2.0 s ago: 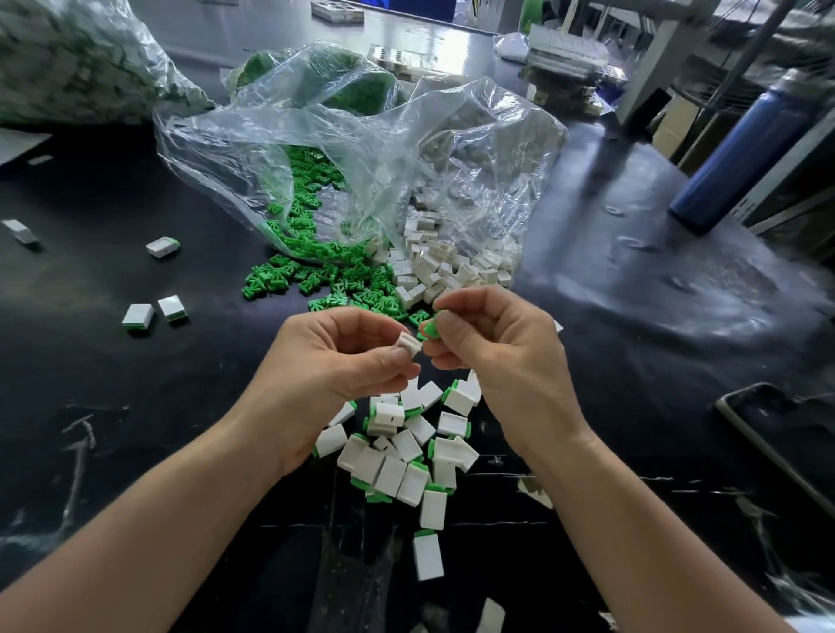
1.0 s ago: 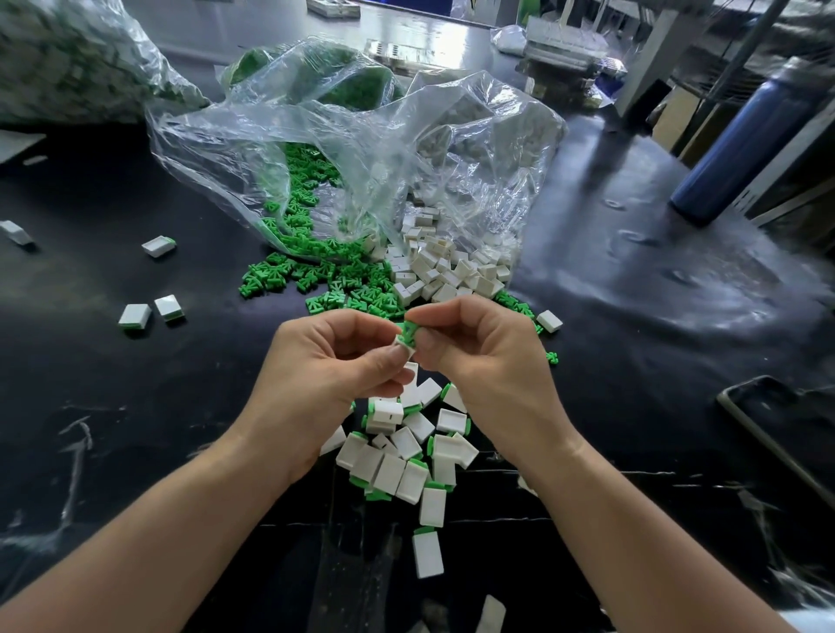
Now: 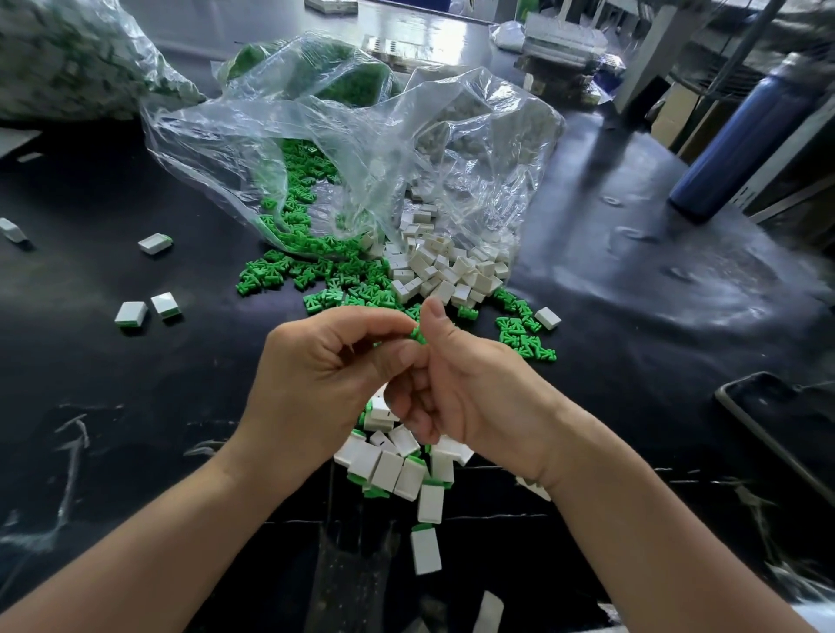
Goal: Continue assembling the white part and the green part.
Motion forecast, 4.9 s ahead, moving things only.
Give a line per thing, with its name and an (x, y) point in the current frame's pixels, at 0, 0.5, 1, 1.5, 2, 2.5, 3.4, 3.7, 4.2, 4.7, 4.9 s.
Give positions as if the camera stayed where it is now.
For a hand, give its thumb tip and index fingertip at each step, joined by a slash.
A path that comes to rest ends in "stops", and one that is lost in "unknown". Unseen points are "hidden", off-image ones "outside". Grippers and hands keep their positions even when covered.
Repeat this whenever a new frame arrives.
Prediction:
white plastic housing: (401, 345) (405, 352) (402, 353) (403, 355) (405, 357) (406, 360) hidden hidden (415, 348) (423, 374) (425, 384)
left hand: (427, 351)/(425, 328) (429, 369)/(434, 337) (428, 370)/(428, 339) (426, 378)/(433, 351) (435, 380)/(437, 348) (400, 352)/(431, 336) (413, 360)/(448, 341) (409, 357)/(439, 338) (412, 348)/(437, 312) (337, 309)/(356, 297) (336, 314)/(355, 303)
right hand: (421, 300)/(387, 387) (416, 308)/(391, 386) (416, 308)/(403, 390) (400, 326)/(411, 390) (404, 318)/(408, 386) (412, 313)/(359, 365) (393, 330)/(355, 344) (394, 329)/(354, 342) (414, 307)/(373, 351) (409, 340)/(414, 347) (394, 367)/(407, 388)

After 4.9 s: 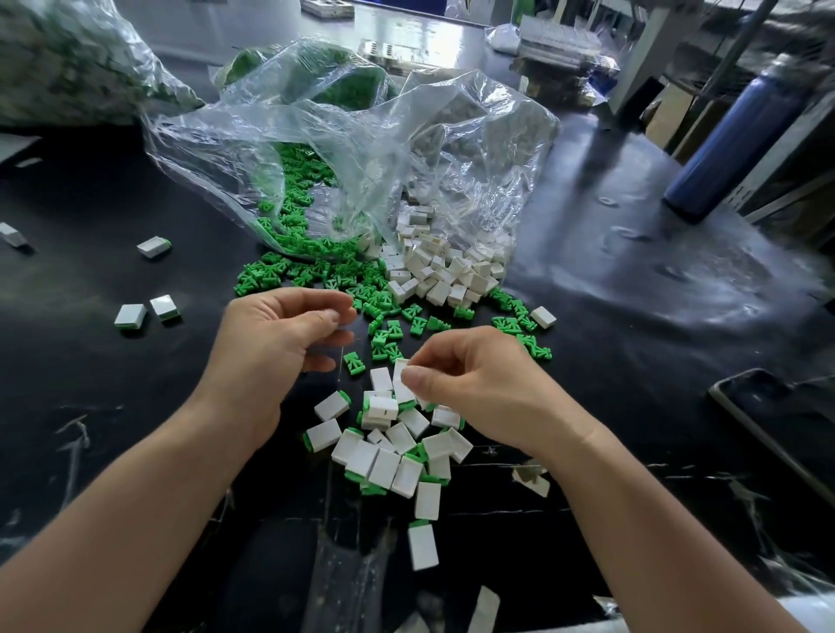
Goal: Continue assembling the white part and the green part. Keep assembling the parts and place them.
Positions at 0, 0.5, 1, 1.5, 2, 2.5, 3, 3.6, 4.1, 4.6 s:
white plastic housing: (421, 382) (427, 402) (427, 402) (427, 402) (427, 402) hidden hidden hidden hidden hidden
white plastic housing: hidden hidden hidden (469, 301) (402, 331) (393, 339) (397, 342) (365, 328) (367, 331) (380, 344)
green plastic clip: (354, 363) (349, 358) (350, 358) (369, 345) (406, 349) (403, 335) (403, 434) (403, 434) (405, 426) (420, 368)
left hand: (333, 315)/(351, 303) (367, 355)/(363, 333) (364, 358)/(364, 346) (369, 344)/(367, 340) (403, 367)/(407, 349) (394, 347)/(399, 340) (392, 344)/(375, 338) (369, 324)/(364, 310) (377, 327)/(368, 313) (386, 343)/(387, 327)
right hand: (390, 366)/(403, 386) (439, 325)/(430, 330) (444, 318)/(442, 269) (452, 306)/(460, 264) (396, 335)/(400, 318) (383, 349)/(386, 326) (393, 340)/(406, 329) (382, 407)/(382, 405) (391, 433)/(379, 410) (412, 371)/(415, 366)

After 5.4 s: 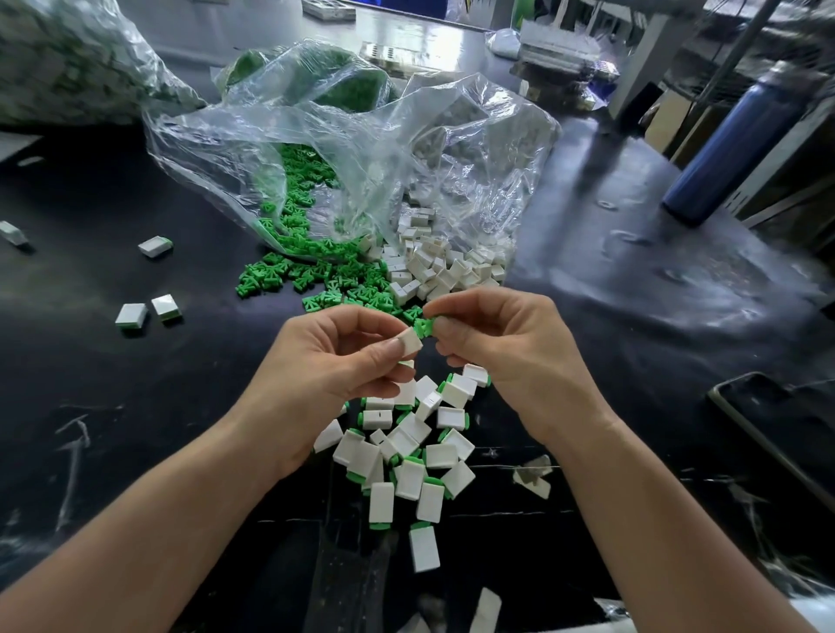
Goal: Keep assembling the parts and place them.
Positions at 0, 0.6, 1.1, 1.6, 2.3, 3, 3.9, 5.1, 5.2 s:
green plastic clip: (423, 328) (418, 340) (421, 329) (420, 337) (417, 344) (408, 332) (414, 334) (426, 348) (419, 347)
left hand: (412, 349)/(414, 339) (398, 345)/(401, 335) (412, 347)/(417, 343) (415, 355)/(420, 349) (415, 354)/(417, 354) (423, 352)/(415, 335) (433, 360)/(434, 328) (438, 370)/(436, 356) (421, 368)/(433, 351)
right hand: (422, 327)/(416, 311) (409, 341)/(406, 336) (414, 319)/(424, 313) (411, 325)/(416, 319) (403, 329)/(413, 329) (404, 324)/(395, 326) (421, 333)/(382, 366) (422, 308)/(400, 379) (418, 310)/(398, 382)

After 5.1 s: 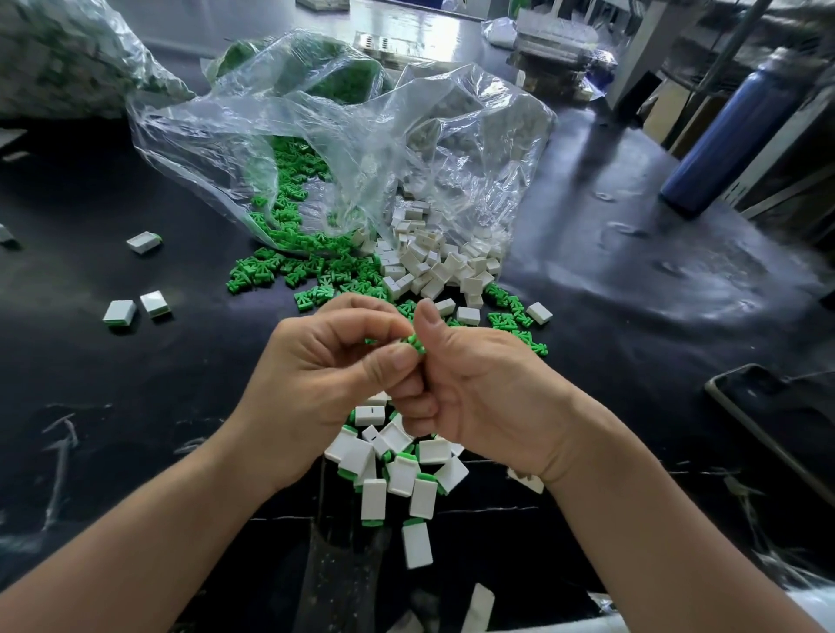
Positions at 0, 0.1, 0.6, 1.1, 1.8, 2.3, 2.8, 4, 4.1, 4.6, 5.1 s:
white plastic housing: hidden hidden (408, 348) (403, 338) (402, 352) (402, 353) hidden hidden hidden (402, 334) (411, 379)
green plastic clip: (415, 343) (408, 342) (416, 340) (409, 328) (400, 342) (400, 344) hidden hidden hidden (407, 316) (398, 378)
left hand: (429, 365)/(428, 351) (412, 363)/(424, 346) (417, 364)/(431, 353) (405, 344)/(423, 328) (413, 370)/(427, 328) (407, 359)/(429, 324) (401, 354)/(430, 332) (390, 356)/(421, 337) (390, 356)/(421, 336) (399, 342)/(423, 310) (328, 316)/(350, 293)
right hand: (412, 302)/(388, 374) (408, 304)/(387, 377) (409, 305)/(374, 334) (408, 309)/(390, 357) (395, 339)/(378, 370) (392, 331)/(377, 366) (388, 341)/(393, 369) (378, 340)/(369, 377) (379, 338)/(363, 366) (404, 314)/(388, 349) (395, 361)/(401, 356)

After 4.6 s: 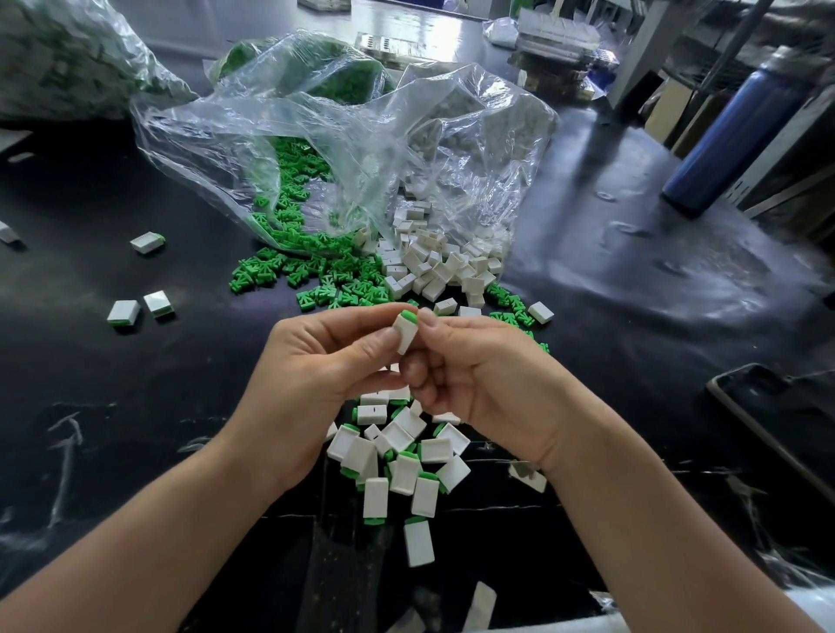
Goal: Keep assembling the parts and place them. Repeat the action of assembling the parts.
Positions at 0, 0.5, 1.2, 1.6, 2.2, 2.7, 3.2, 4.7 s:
white plastic housing: (404, 333) (414, 378) hidden hidden hidden hidden hidden hidden
green plastic clip: (410, 316) (401, 377) hidden hidden hidden hidden hidden hidden
white plastic housing: hidden hidden (467, 312) (470, 314) (399, 341) (380, 326) (392, 329) (404, 358)
green plastic clip: hidden hidden hidden hidden hidden (504, 336) (476, 296) (414, 353)
left hand: (401, 341)/(426, 309) (330, 315)/(353, 293) (352, 324)/(375, 313) (354, 327)/(378, 318) (397, 338)/(402, 324) (382, 325)/(385, 321) (393, 336)/(395, 325) (412, 363)/(416, 351)
right hand: (406, 314)/(391, 348) (398, 361)/(403, 356) (469, 308)/(452, 298) (469, 308)/(460, 294) (382, 347)/(383, 324) (471, 334)/(467, 323) (451, 302)/(461, 289) (409, 347)/(403, 351)

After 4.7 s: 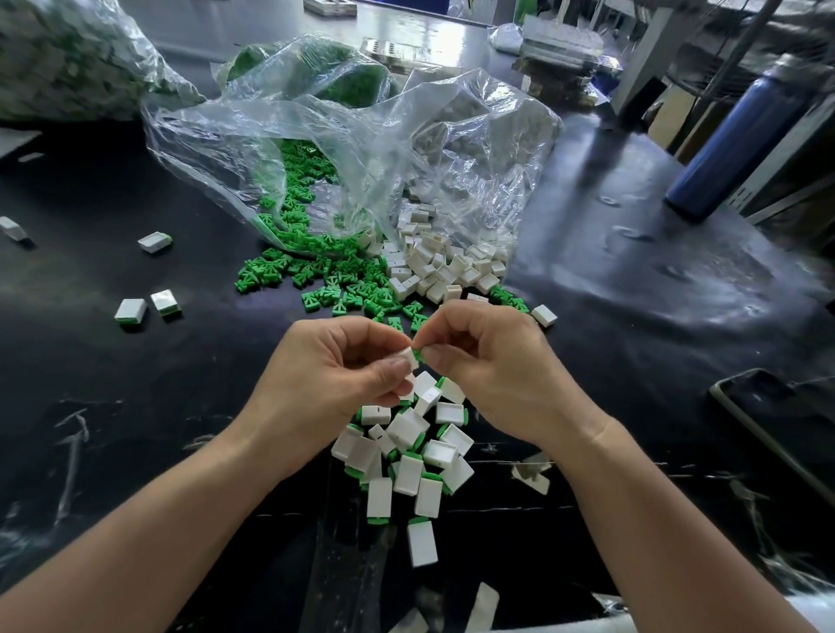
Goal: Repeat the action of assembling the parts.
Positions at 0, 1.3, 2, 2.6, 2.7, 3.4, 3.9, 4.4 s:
green plastic clip: (417, 354) (403, 351) (413, 331) (414, 336) (416, 336) (417, 335) hidden hidden
left hand: (415, 363)/(419, 352) (404, 368)/(409, 356) (415, 359)/(414, 335) (419, 362)/(433, 335) (420, 364)/(428, 345) (435, 365)/(427, 340) (409, 357)/(427, 340) (399, 351)/(436, 338)
right hand: (412, 348)/(406, 351) (398, 349)/(394, 345) (430, 296)/(410, 326) (418, 305)/(389, 389) (423, 303)/(397, 380) (418, 301)/(396, 370) (402, 324)/(377, 369) (390, 319)/(352, 346)

